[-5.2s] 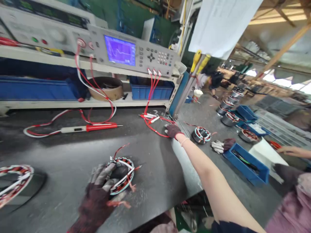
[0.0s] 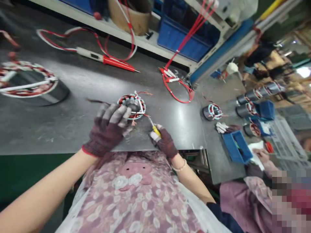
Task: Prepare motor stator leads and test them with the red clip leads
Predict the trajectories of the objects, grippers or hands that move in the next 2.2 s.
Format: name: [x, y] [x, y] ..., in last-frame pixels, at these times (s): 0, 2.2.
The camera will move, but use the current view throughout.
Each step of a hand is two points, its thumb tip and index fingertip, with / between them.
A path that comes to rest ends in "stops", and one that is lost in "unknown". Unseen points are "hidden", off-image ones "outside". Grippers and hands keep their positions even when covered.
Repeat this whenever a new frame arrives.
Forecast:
yellow-handled screwdriver: [154, 127] [150, 140]
right hand: [152, 132]/[154, 125] [151, 146]/[148, 141]

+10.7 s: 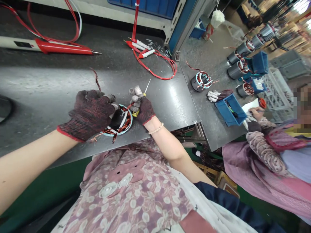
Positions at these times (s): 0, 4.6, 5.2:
motor stator with copper leads: [117, 121] [102, 111] [102, 111]
yellow-handled screwdriver: [142, 97] [86, 61] [86, 61]
red clip test leads: [150, 57] [108, 141] [128, 142]
left hand: [110, 110]/[108, 110] [60, 122]/[79, 123] [112, 155]/[123, 150]
right hand: [137, 80]/[130, 91] [121, 143]/[118, 131] [125, 137]/[130, 135]

